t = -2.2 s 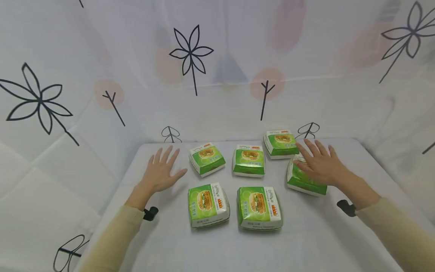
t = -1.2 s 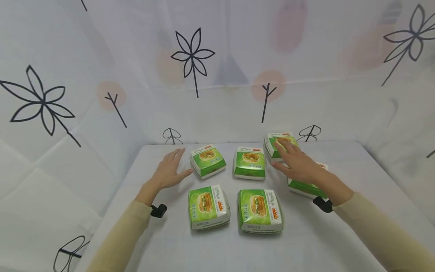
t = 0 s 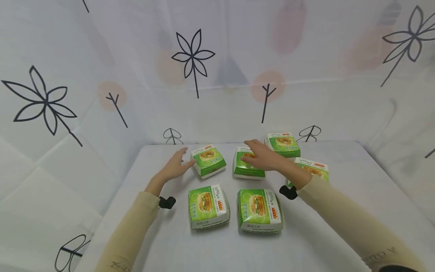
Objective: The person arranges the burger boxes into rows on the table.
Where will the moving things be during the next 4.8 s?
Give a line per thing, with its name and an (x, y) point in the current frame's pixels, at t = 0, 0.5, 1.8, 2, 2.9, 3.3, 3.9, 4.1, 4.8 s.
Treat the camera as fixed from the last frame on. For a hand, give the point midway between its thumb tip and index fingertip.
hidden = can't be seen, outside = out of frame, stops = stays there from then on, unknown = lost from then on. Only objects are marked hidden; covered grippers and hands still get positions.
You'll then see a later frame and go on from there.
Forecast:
right hand: (250, 150) (236, 149) (224, 160) (224, 161) (220, 156) (222, 153) (222, 161) (222, 155) (224, 156)

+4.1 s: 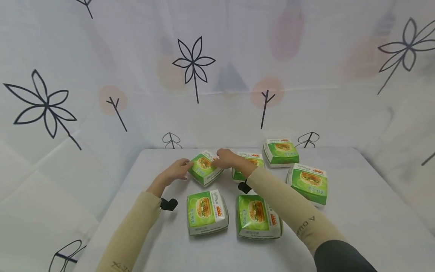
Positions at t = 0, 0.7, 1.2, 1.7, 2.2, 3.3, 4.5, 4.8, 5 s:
right hand: (221, 160) (223, 160) (222, 167) (219, 156) (220, 157) (219, 166) (219, 168) (217, 174) (217, 174)

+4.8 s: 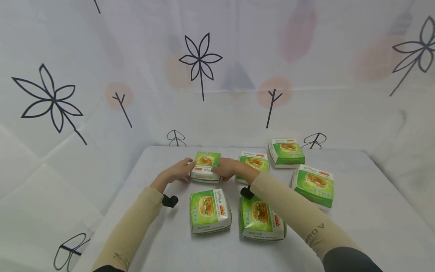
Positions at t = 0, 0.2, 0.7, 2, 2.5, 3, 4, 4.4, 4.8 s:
green and white burger box: (207, 167) (206, 167) (204, 160) (203, 152) stops
left hand: (200, 162) (200, 163) (199, 156) (197, 148) (196, 150) (188, 152) (198, 183) (202, 194) (204, 196)
right hand: (221, 173) (221, 173) (218, 165) (218, 155) (220, 156) (226, 154) (231, 178) (226, 188) (226, 194)

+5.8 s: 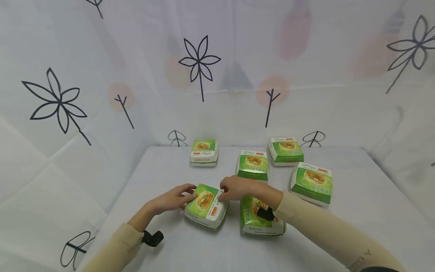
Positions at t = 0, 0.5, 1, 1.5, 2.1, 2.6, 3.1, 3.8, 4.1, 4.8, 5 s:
green and white burger box: (207, 206) (206, 205) (207, 204) (207, 203) (207, 202) (206, 200) (206, 200) (200, 192) (195, 186) stops
left hand: (203, 192) (201, 193) (202, 192) (202, 192) (202, 190) (202, 188) (199, 189) (195, 181) (191, 176) (188, 175) (184, 172)
right hand: (226, 196) (225, 193) (226, 197) (225, 194) (226, 195) (226, 197) (227, 200) (217, 194) (213, 189) (212, 187) (216, 184)

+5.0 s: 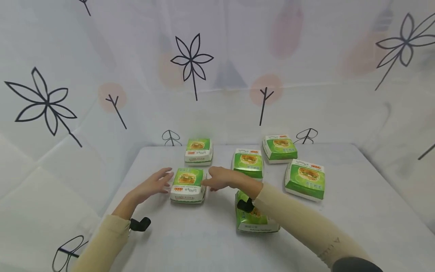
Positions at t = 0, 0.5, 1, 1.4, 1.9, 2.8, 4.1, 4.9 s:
left hand: (179, 172) (196, 161) (219, 158) (236, 155) (241, 159) (239, 158) (238, 161) (238, 163)
right hand: (211, 184) (238, 169) (260, 160) (268, 156) (265, 152) (264, 158) (261, 163) (260, 158)

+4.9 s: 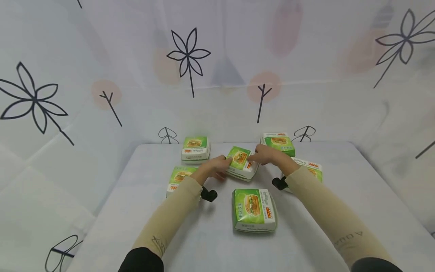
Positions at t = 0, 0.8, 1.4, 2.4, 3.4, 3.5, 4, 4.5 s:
green and white burger box: (242, 163) (242, 162) (241, 162) (238, 147) stops
left hand: (236, 161) (233, 157) (235, 162) (232, 145) (231, 143) (229, 143) (232, 141) (236, 155)
right hand: (258, 157) (260, 154) (259, 161) (253, 148) (255, 148) (257, 147) (262, 147) (266, 161)

